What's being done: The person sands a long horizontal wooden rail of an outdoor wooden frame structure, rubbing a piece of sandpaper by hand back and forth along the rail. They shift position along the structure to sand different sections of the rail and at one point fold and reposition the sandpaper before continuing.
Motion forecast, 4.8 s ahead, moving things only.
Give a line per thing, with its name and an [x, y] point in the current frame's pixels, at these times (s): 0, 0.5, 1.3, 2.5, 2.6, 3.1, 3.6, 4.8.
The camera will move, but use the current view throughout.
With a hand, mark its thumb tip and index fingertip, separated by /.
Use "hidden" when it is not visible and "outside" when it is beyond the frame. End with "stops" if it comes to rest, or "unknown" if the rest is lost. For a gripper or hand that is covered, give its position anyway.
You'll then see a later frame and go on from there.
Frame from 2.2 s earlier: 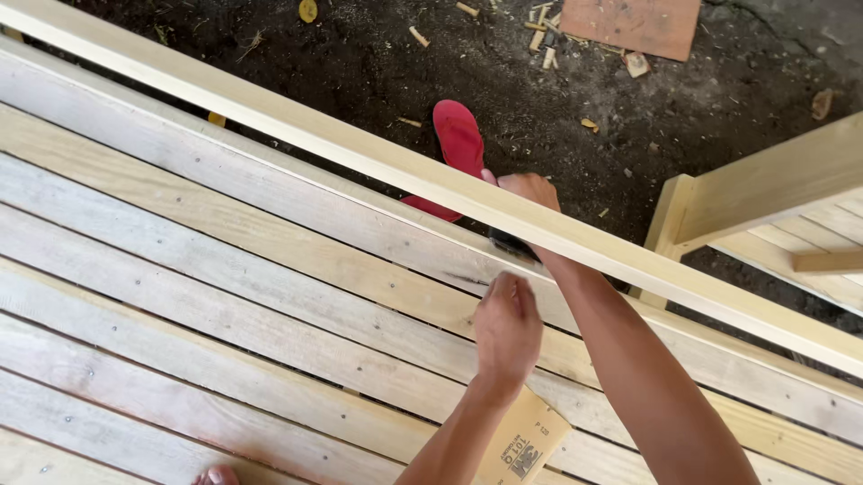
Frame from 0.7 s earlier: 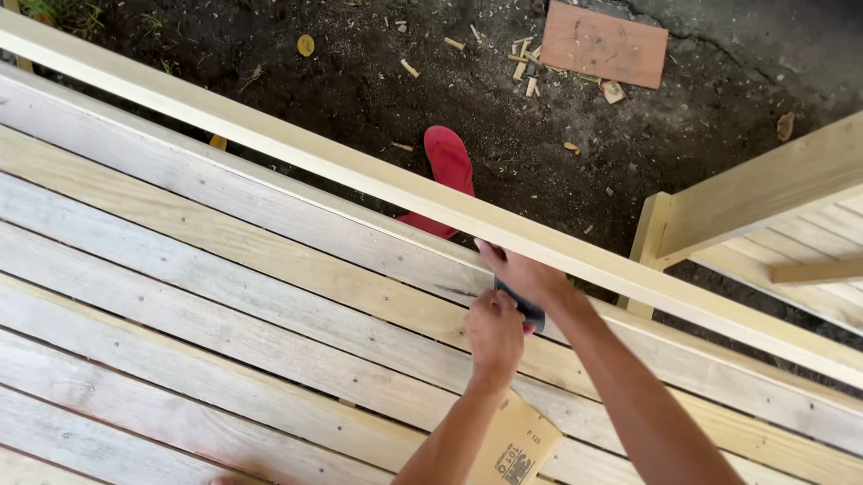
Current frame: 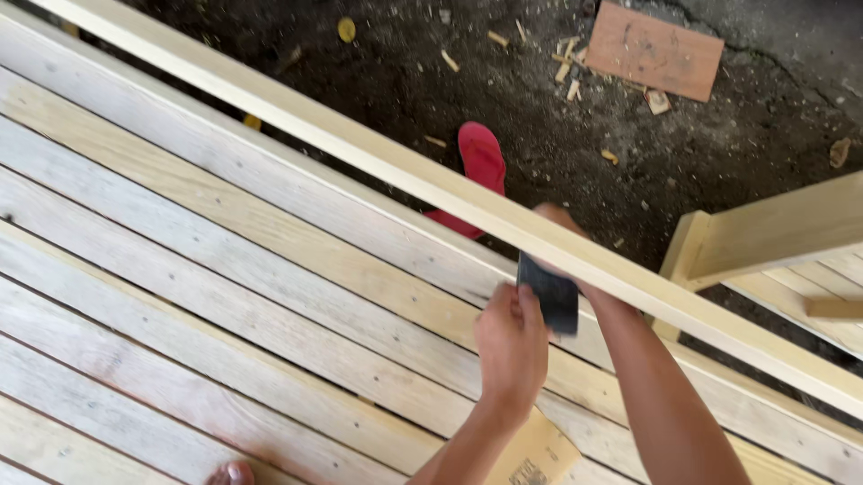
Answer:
dark gray folded sandpaper piece: [549, 294] [544, 319] [490, 287] [521, 285] [529, 298] [552, 334] [550, 460] [755, 387]
left hand: [525, 287]/[532, 314] [522, 290]/[537, 301] [509, 293]/[515, 306] [508, 270]/[495, 294] [519, 276]/[506, 287] [538, 319]/[526, 305] [571, 461]/[559, 420] [556, 197]/[506, 212]
right hand: [500, 205]/[514, 219] [497, 239]/[506, 247] [470, 224]/[492, 247] [533, 264]/[534, 260] [537, 285]/[539, 272] [569, 325]/[609, 303] [565, 449]/[565, 446] [745, 394]/[770, 370]

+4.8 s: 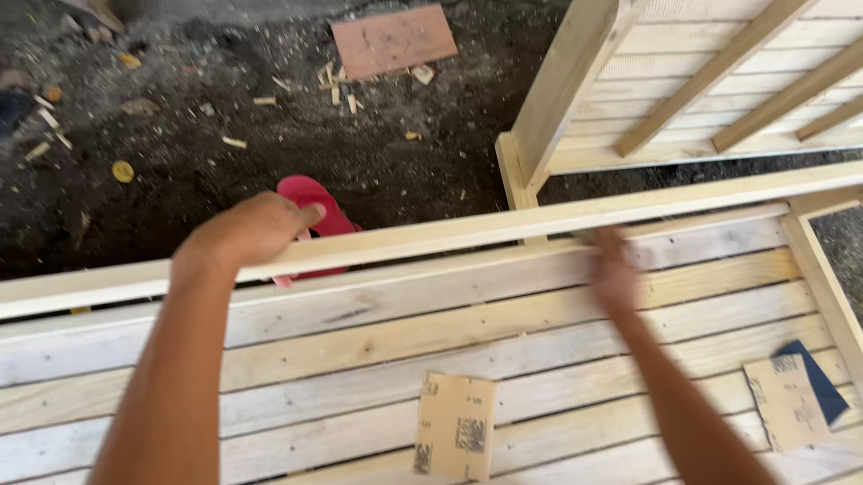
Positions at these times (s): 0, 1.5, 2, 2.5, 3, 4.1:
dark gray folded sandpaper piece: [593, 237] [404, 297] [405, 316] [416, 285] [447, 290] hidden
left hand: [321, 207]/[305, 241] [300, 198]/[290, 234] [392, 322]/[390, 312] [407, 280]/[391, 260] [429, 282]/[420, 270] [395, 294]/[379, 289]
right hand: [591, 247]/[594, 219] [415, 331]/[414, 298] [419, 321]/[413, 318] [429, 291]/[439, 282] [458, 283]/[469, 260] [393, 253]/[400, 248]

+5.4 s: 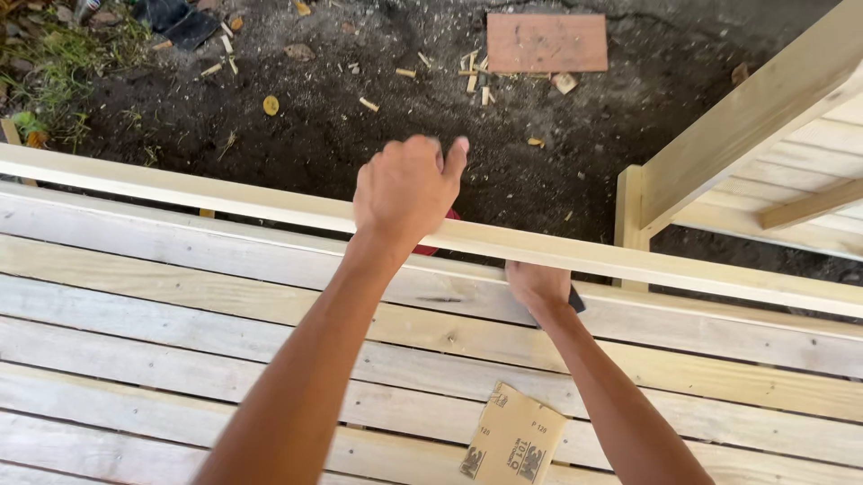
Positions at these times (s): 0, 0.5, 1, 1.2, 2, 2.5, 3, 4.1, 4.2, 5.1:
dark gray folded sandpaper piece: [573, 299] [474, 356] [410, 356] [418, 353] [578, 317] [498, 334] [487, 276] [505, 293] [505, 292] [506, 281]
left hand: [466, 140]/[437, 173] [462, 353]/[451, 355] [396, 341]/[394, 337] [406, 347]/[397, 343] [573, 322]/[549, 316] [496, 344]/[492, 318] [503, 316]/[501, 296] [495, 284]/[492, 287] [495, 283]/[493, 286] [487, 277]/[504, 287]
right hand: [512, 236]/[517, 264] [498, 254]/[491, 309] [440, 333]/[437, 321] [454, 322]/[451, 327] [630, 300]/[641, 318] [581, 338]/[594, 368] [495, 275]/[496, 263] [460, 245]/[462, 242] stops

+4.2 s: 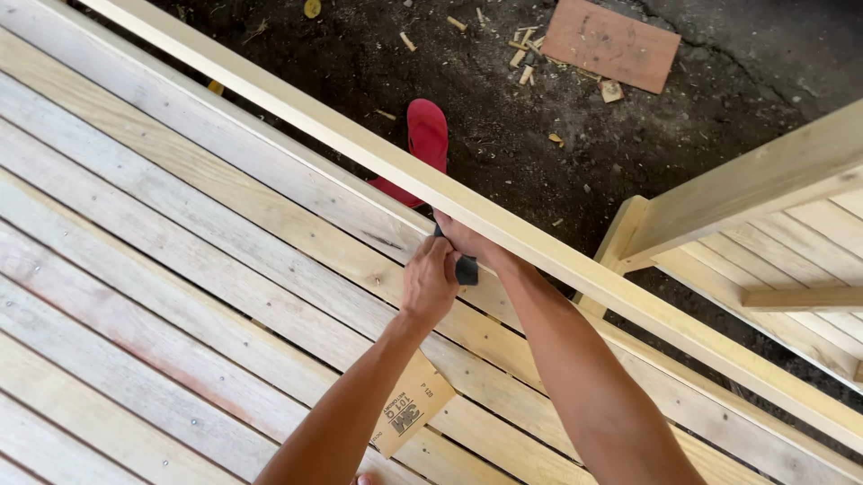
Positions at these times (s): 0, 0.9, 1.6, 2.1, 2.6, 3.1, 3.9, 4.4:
dark gray folded sandpaper piece: [462, 267] [469, 258] [491, 287] [460, 251] [478, 281] [500, 292] [477, 257] [488, 281]
left hand: [453, 253]/[450, 255] [453, 248]/[466, 263] [467, 275]/[483, 297] [448, 236]/[465, 253] [471, 278]/[455, 282] [486, 289]/[488, 290] [468, 252]/[480, 268] [478, 277]/[486, 295]
right hand: [437, 207]/[442, 207] [438, 207]/[444, 212] [447, 236]/[468, 250] [435, 204]/[442, 204] [453, 223]/[469, 231] [484, 268]/[490, 259] [447, 207]/[454, 210] [450, 229]/[469, 244]

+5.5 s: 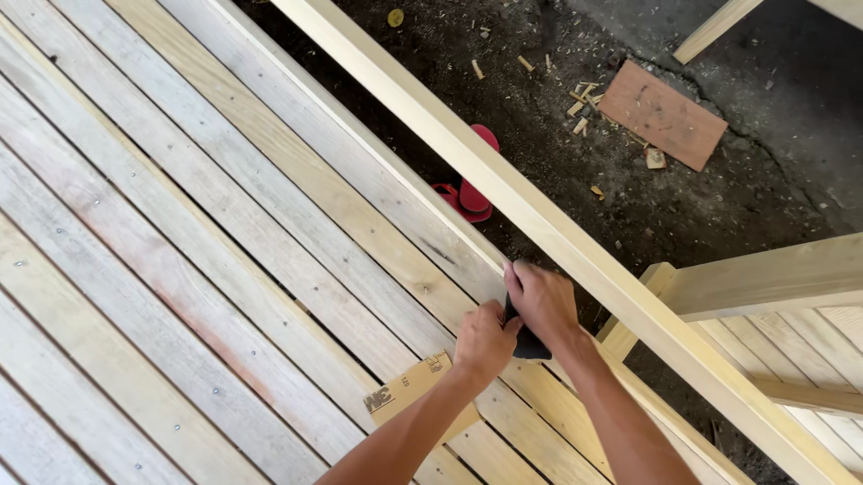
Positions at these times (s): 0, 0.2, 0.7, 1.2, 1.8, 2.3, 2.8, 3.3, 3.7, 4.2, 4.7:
dark gray folded sandpaper piece: [525, 334] [522, 320] [483, 254] [538, 315] [507, 261] [537, 293] [568, 326] [545, 302] [542, 325] [538, 355] [545, 343]
left hand: [518, 319]/[506, 320] [512, 304]/[504, 309] [486, 251]/[471, 263] [530, 317]/[510, 320] [496, 279]/[484, 277] [486, 117]/[487, 130] [579, 143]/[514, 185] [581, 142]/[513, 185] [575, 299]/[563, 302] [538, 348]/[544, 306] [551, 327]/[549, 304]
right hand: [505, 264]/[522, 283] [505, 253]/[516, 270] [465, 187]/[472, 190] [528, 251]/[533, 256] [519, 269]/[518, 264] [453, 238]/[461, 200] [572, 338]/[574, 318] [548, 331]/[545, 310] [539, 325]/[544, 291] [544, 367]/[576, 333] [552, 364]/[563, 370]

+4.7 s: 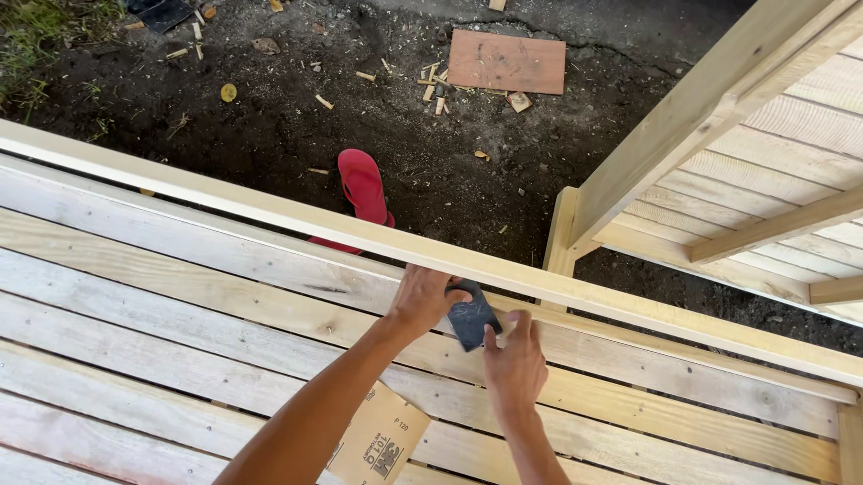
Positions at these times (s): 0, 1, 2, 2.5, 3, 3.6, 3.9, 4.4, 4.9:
dark gray folded sandpaper piece: [472, 315] hidden [425, 283] [453, 337] [416, 325] [438, 339] [434, 347] [449, 336] [471, 303]
left hand: [470, 298]/[457, 280] [427, 235]/[421, 232] [378, 273]/[382, 268] [441, 327]/[444, 330] [408, 335]/[403, 332] [413, 333]/[411, 330] [419, 347]/[422, 350] [449, 356]/[432, 369] [456, 298]/[446, 293]
right hand: [488, 330]/[502, 330] [435, 213]/[436, 213] [432, 263]/[439, 263] [453, 322]/[453, 317] [454, 323]/[481, 295] [451, 326]/[437, 323] [449, 334]/[445, 320] [452, 322]/[449, 316] [497, 296]/[498, 280]

